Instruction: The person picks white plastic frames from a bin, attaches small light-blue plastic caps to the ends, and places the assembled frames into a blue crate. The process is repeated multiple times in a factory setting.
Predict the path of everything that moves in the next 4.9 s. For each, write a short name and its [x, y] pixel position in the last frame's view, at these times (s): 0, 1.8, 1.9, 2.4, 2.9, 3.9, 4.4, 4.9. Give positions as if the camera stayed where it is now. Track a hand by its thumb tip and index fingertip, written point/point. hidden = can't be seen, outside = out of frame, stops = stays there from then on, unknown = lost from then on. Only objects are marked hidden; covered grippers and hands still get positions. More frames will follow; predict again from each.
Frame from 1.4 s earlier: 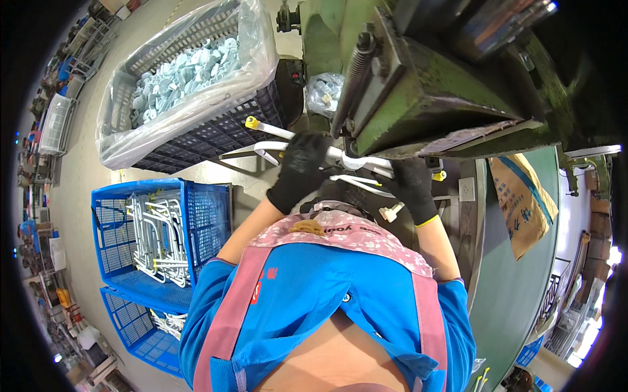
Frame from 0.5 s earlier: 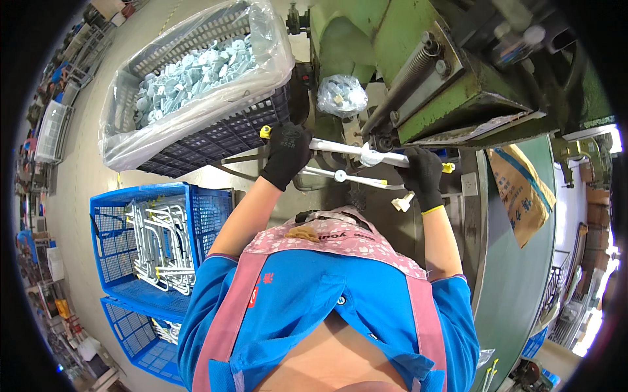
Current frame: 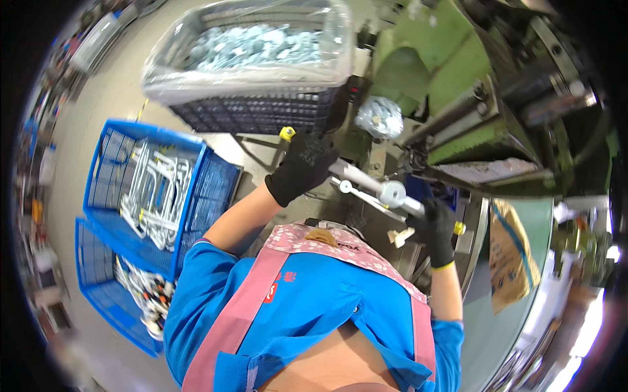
white folding tube frame with yellow tips and light-blue hinges: [379, 194] outside outside outside [299, 384] [297, 361] [296, 367] [293, 374]
left hand: [327, 167]/[334, 155] outside outside outside outside outside stops
right hand: [412, 215]/[422, 201] outside outside outside [273, 371]/[276, 371] [263, 347]/[258, 345] [266, 362]/[268, 355] [268, 378]/[258, 371]

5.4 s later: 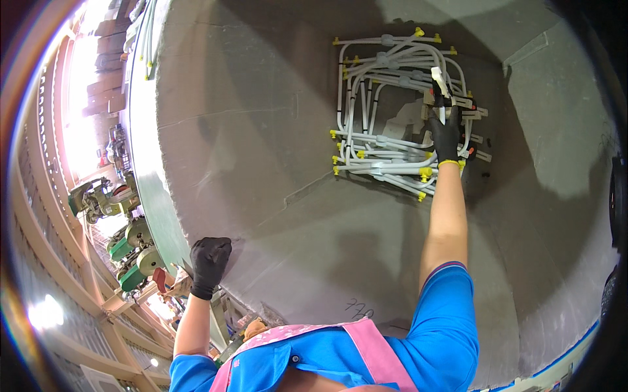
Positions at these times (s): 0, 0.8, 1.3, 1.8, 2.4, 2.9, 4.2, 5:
white folding tube frame with yellow tips and light-blue hinges: [392, 115] [395, 135] [392, 125] [390, 156] [390, 156] hidden hidden hidden
white U-shaped tube with black and orange clamp: hidden hidden hidden hidden hidden hidden [501, 314] [509, 347]
left hand: [226, 248]/[226, 244] [224, 247]/[223, 242] [226, 242]/[225, 237] [234, 235]/[234, 229] [339, 354]/[347, 355] [409, 375]/[416, 371] [501, 315]/[499, 308] [499, 349]/[501, 342]
right hand: [433, 114]/[453, 107] [435, 165]/[452, 158] [409, 192]/[413, 183] [396, 301]/[410, 279] [367, 366]/[378, 364] [364, 378]/[371, 378] [379, 385]/[382, 383] [392, 358]/[394, 355]

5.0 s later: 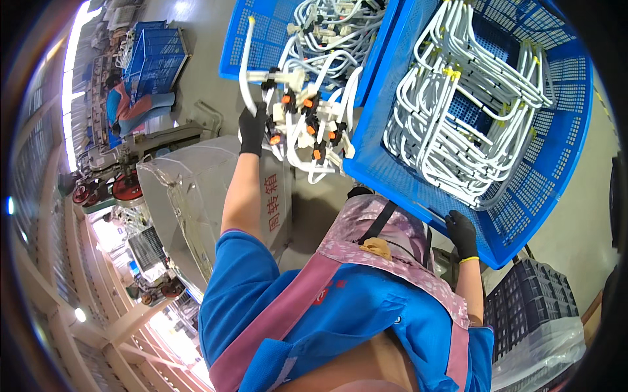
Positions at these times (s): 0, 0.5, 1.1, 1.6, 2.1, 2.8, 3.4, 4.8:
white U-shaped tube with black and orange clamp: [259, 93] [265, 98] [284, 115] [264, 120] [259, 109] [266, 135] [242, 180] [148, 222]
plain white U-shaped tube with yellow tips: [438, 122] [438, 122] [438, 122] [438, 122] [438, 122] [438, 122] [430, 129] [392, 306]
left hand: [264, 105]/[262, 109] [264, 112]/[266, 116] [286, 134]/[285, 124] [244, 129]/[241, 130] [265, 123]/[253, 118] [252, 111]/[253, 111] [210, 180]/[215, 180] [130, 227]/[127, 218]
right hand: [447, 218]/[451, 213] [438, 194]/[440, 192] [381, 144]/[387, 136] [373, 136]/[379, 111] [376, 137]/[383, 114] [365, 133]/[377, 108] [422, 190]/[427, 180] [379, 389]/outside

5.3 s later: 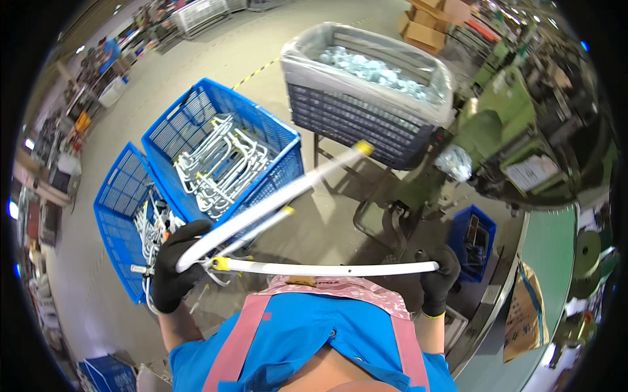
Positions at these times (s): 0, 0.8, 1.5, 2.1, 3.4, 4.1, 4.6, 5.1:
white U-shaped tube with black and orange clamp: [208, 250] [423, 199] [408, 203] [407, 194] [431, 248] [432, 263] [435, 248] [444, 219]
plain white U-shaped tube with yellow tips: [339, 268] [429, 238] [392, 197] [396, 187] [414, 248] [414, 267] [418, 255] [424, 226]
left hand: [206, 271]/[208, 239] [394, 185]/[408, 183] [395, 108]/[391, 100] [398, 119]/[397, 112] [459, 195]/[456, 190] [453, 200]/[450, 195] [441, 207]/[446, 197] [410, 192]/[413, 179]
right hand: [422, 254]/[427, 258] [453, 267]/[457, 263] [424, 250]/[429, 242] [418, 234]/[422, 234] [450, 279]/[448, 273] [450, 294]/[449, 288] [454, 282]/[455, 277] [463, 248]/[463, 241]

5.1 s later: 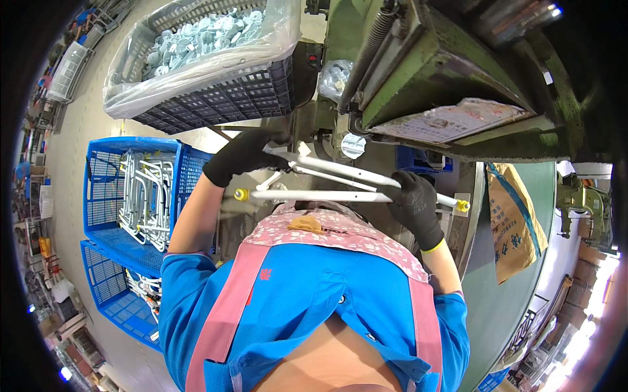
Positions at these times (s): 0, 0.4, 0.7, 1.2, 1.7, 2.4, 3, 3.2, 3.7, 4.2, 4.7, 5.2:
white U-shaped tube with black and orange clamp: [345, 172] [330, 139] [325, 136] [323, 142] [325, 143] [324, 143] [325, 144] [321, 144] [324, 142] [327, 143] [338, 143] [343, 152]
plain white U-shaped tube with yellow tips: [322, 195] [316, 165] [319, 163] [313, 179] [321, 158] [336, 134] [350, 133] [350, 134] [347, 138] [345, 135] [349, 138] [343, 144]
small light-blue plastic hinge cap: hidden hidden hidden [264, 145] hidden hidden [266, 158] [253, 147] [298, 213] [332, 150] [355, 139] [357, 144]
left hand: [285, 163]/[285, 142] [275, 139]/[274, 127] [279, 139]/[278, 123] [278, 146]/[279, 136] [274, 145]/[275, 134] [277, 145]/[279, 135] [277, 147]/[278, 133] [272, 150]/[266, 131] [312, 220]/[318, 202] [343, 162]/[343, 133] [359, 158]/[359, 126] [295, 139]/[303, 115]
right hand: [388, 196]/[385, 188] [390, 169]/[382, 156] [391, 167]/[384, 156] [387, 179]/[380, 168] [375, 175]/[378, 158] [390, 161]/[390, 144] [374, 196]/[379, 159] [369, 193]/[386, 156] [371, 178]/[399, 143] [368, 174]/[392, 141] [372, 172]/[392, 142] [384, 159]/[393, 148]

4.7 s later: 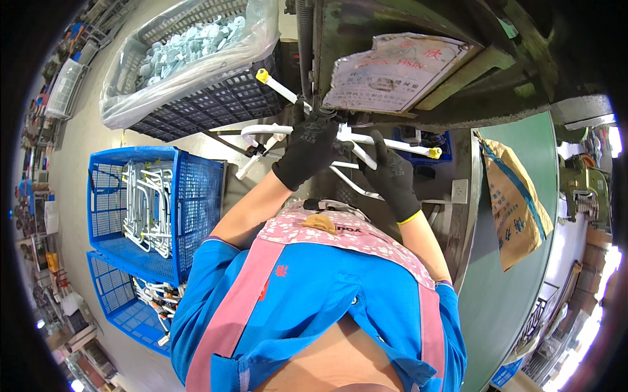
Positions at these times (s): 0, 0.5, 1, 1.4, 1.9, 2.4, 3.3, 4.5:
white U-shaped tube with black and orange clamp: [324, 135] [330, 144] [326, 142] [327, 143] [325, 168] [333, 195] [321, 187] [328, 199]
plain white U-shaped tube with yellow tips: [334, 129] [329, 137] [326, 134] [327, 134] [316, 161] [332, 175] [313, 167] [311, 181]
small light-blue plastic hinge cap: [341, 130] [343, 135] [348, 135] [348, 136] [316, 160] hidden hidden hidden
left hand: [346, 149]/[343, 117] [282, 135]/[288, 111] [284, 127]/[289, 120] [283, 126]/[290, 115] [303, 169]/[313, 138] [280, 181]/[281, 166] [189, 74]/[188, 71] [237, 60]/[242, 55]
right hand: [360, 162]/[377, 129] [372, 148]/[380, 137] [374, 147]/[382, 145] [374, 145]/[381, 144] [358, 171]/[364, 159] [379, 225]/[379, 221] [354, 208]/[359, 196] [350, 227]/[352, 218]

